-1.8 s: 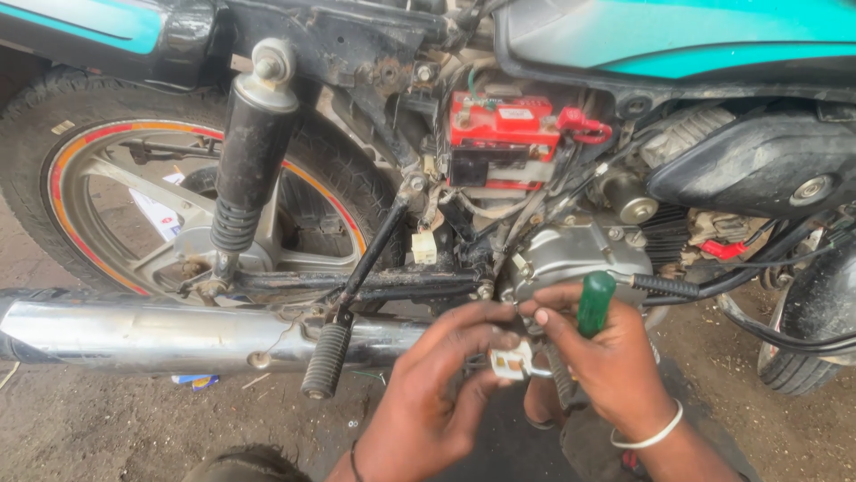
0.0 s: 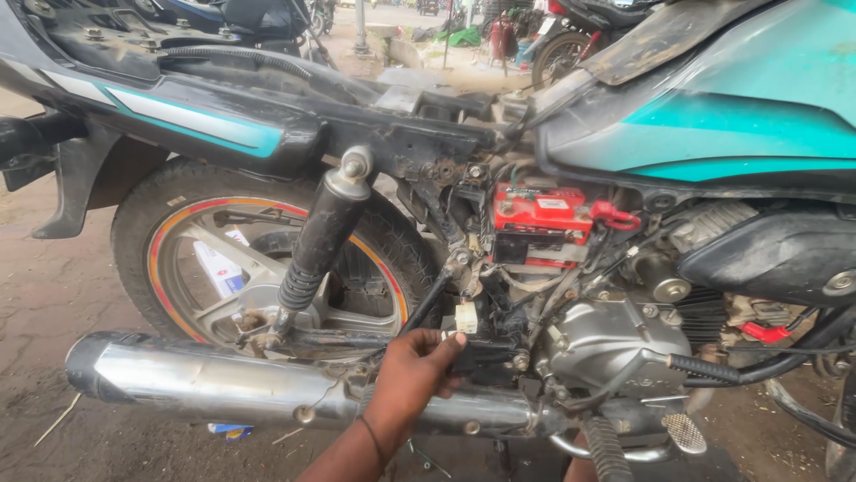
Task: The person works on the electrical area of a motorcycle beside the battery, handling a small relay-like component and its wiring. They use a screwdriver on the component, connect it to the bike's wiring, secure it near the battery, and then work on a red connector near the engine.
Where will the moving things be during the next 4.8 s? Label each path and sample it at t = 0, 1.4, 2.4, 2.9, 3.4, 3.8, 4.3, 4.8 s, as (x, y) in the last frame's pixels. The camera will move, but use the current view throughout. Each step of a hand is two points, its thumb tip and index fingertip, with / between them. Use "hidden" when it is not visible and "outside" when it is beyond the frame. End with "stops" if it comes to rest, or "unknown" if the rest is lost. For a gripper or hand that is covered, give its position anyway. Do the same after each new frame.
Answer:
small black relay with white socket: hidden (536, 382) hidden hidden (527, 335) (520, 340) (504, 348) (488, 335)
white wiring connector: (465, 317) (485, 296) (494, 319) (503, 323) (493, 314) (489, 316) (482, 316) (465, 301)
left hand: (464, 336)/(459, 348) (482, 270)/(497, 285) (494, 297)/(494, 320) (495, 296)/(495, 315) (484, 292)/(496, 305) (485, 291)/(496, 305) (488, 293)/(492, 308) (458, 291)/(446, 295)

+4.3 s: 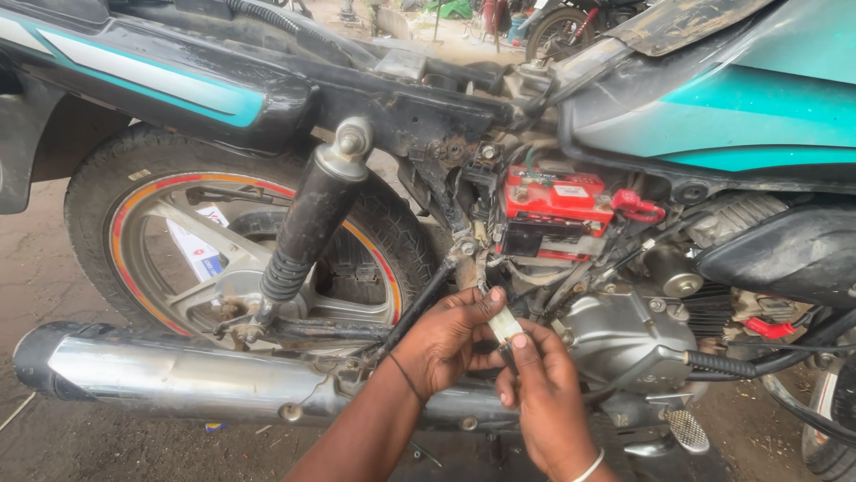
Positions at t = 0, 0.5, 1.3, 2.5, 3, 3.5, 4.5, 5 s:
small black relay with white socket: (514, 351) (498, 338) (469, 305) (454, 299) (508, 309) (493, 294) hidden hidden
white wiring connector: (504, 324) (485, 310) (464, 288) hidden (488, 291) (481, 284) hidden hidden
grey rubber relay cover: hidden hidden hidden hidden hidden (542, 316) (488, 309) (461, 308)
left hand: (499, 290)/(502, 306) (464, 287)/(448, 290) (444, 271)/(446, 293) (454, 261)/(464, 254) (485, 320)/(501, 273) (488, 310)/(493, 260) (519, 349)/(490, 271) (431, 273)/(453, 271)
right hand: (519, 339)/(508, 326) (515, 293)/(475, 282) (495, 273)/(463, 276) outside/(479, 475) unknown

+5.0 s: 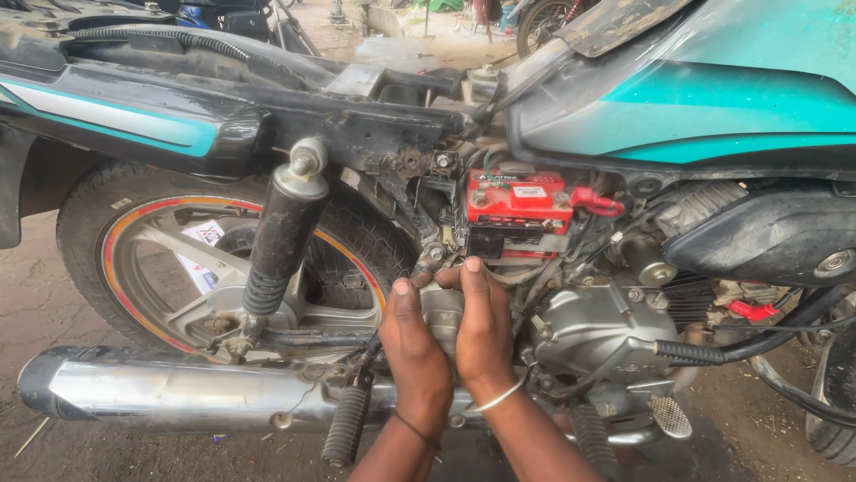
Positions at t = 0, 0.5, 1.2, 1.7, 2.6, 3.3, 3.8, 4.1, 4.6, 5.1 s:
grey rubber relay cover: (443, 316) (434, 334) (444, 338) (449, 340) (428, 355) (444, 343) (435, 340) (427, 330) (436, 320) (431, 310)
left hand: (407, 283)/(435, 277) (393, 277)/(426, 276) (432, 291)/(450, 299) (433, 296)/(447, 312) (448, 293)/(435, 330) (442, 293)/(461, 321) (462, 335)/(421, 301) (451, 318)/(426, 303) (424, 294)/(413, 287) (431, 290)/(422, 276)
right hand: (483, 262)/(443, 283) (466, 277)/(438, 294) (448, 352)/(456, 331) (463, 338)/(454, 334) (409, 360)/(423, 348) (433, 346)/(448, 324) (464, 325)/(446, 317) (444, 306)/(427, 291) (469, 288)/(433, 293) (457, 334)/(435, 282)

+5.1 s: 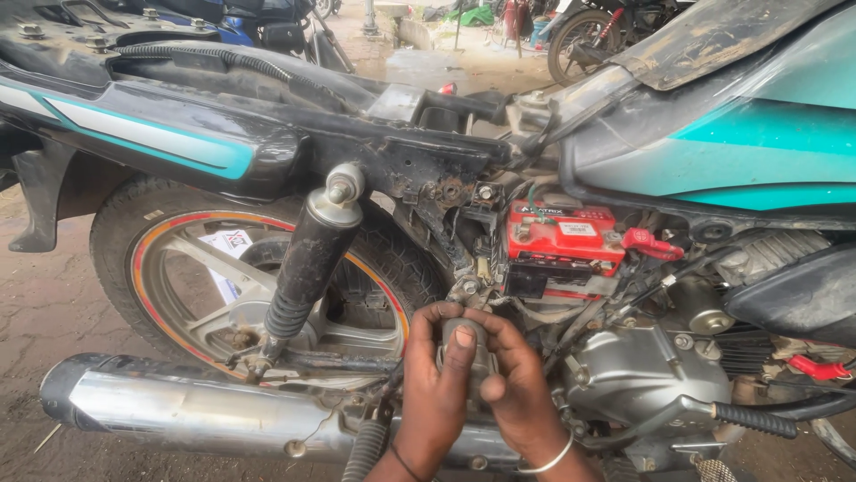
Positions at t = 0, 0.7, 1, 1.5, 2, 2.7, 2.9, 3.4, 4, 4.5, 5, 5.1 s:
grey rubber relay cover: (464, 351) (458, 343) (457, 333) (478, 255) (477, 252) (483, 240) (479, 249) (475, 244) (478, 247) stops
left hand: (466, 331)/(454, 310) (413, 312)/(455, 309) (405, 287)/(450, 287) (465, 277)/(454, 262) (473, 280)/(450, 283) (486, 275)/(466, 280) (481, 273)/(454, 275) (480, 278)/(428, 232) (480, 259)/(455, 229) (470, 262)/(440, 220) (465, 265)/(445, 230) (464, 267)/(445, 233)
right hand: (496, 386)/(466, 316) (465, 366)/(466, 320) (459, 381)/(479, 306) (481, 271)/(496, 221) (485, 266)/(489, 218) (495, 262)/(489, 215) (491, 281)/(484, 220) (485, 265)/(488, 221) (504, 271)/(506, 235) (502, 260)/(510, 239) (501, 266)/(511, 254) (498, 269)/(510, 255)

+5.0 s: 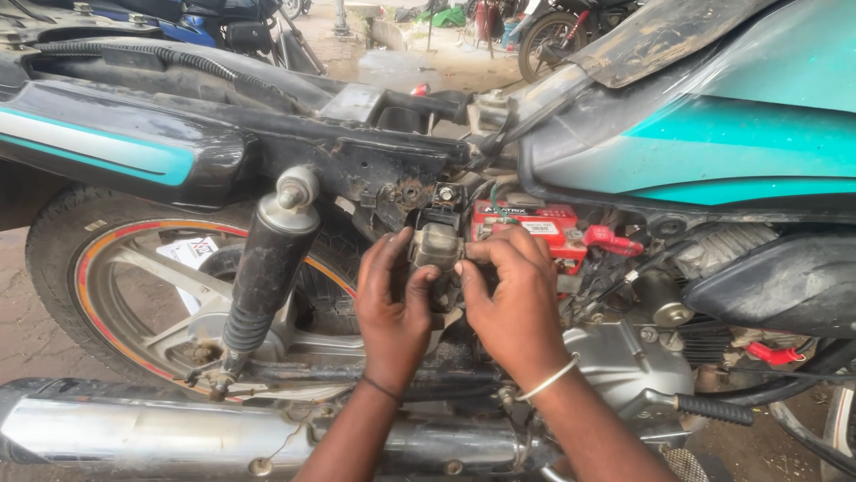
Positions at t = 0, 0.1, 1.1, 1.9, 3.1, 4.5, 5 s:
grey rubber relay cover: (436, 250) (436, 254) (438, 252) (493, 365) (440, 265) (438, 256) (446, 252)
left hand: (426, 268)/(404, 233) (425, 270)/(404, 236) (426, 266)/(417, 231) (399, 227)/(439, 224) (405, 235)/(430, 246) (467, 275)/(411, 228) (464, 269)/(418, 221)
right hand: (462, 268)/(472, 255) (460, 272)/(471, 257) (431, 289)/(461, 223) (500, 397)/(510, 352) (442, 287)/(450, 236) (470, 261)/(461, 229) (475, 254)/(465, 227)

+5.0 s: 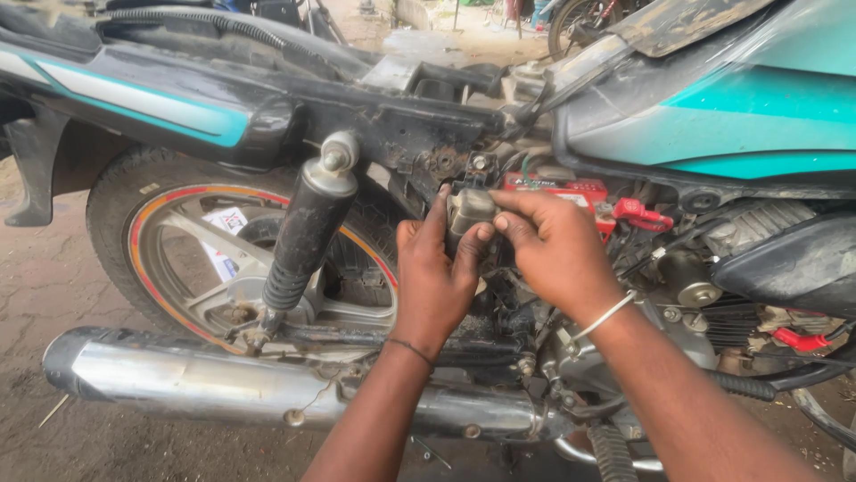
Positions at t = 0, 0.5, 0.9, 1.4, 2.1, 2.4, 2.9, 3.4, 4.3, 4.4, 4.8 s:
grey rubber relay cover: (471, 217) (466, 213) (467, 213) (462, 211) (461, 217) (461, 211) (465, 217) (464, 215) (456, 220) stops
left hand: (487, 233)/(445, 187) (468, 221)/(437, 187) (463, 215)/(440, 187) (442, 203)/(440, 187) (458, 233)/(439, 194) (457, 224)/(443, 190) (457, 228)/(444, 194) (459, 228)/(443, 190) (426, 215)/(435, 190) stops
right hand: (499, 219)/(490, 194) (491, 226)/(484, 197) (475, 238)/(476, 199) (472, 227)/(484, 191) (470, 238)/(489, 192) (469, 233)/(488, 190) (487, 240)/(496, 181) (483, 241)/(489, 208) (474, 237)/(470, 190) (474, 232)/(469, 191) (477, 235)/(469, 203)

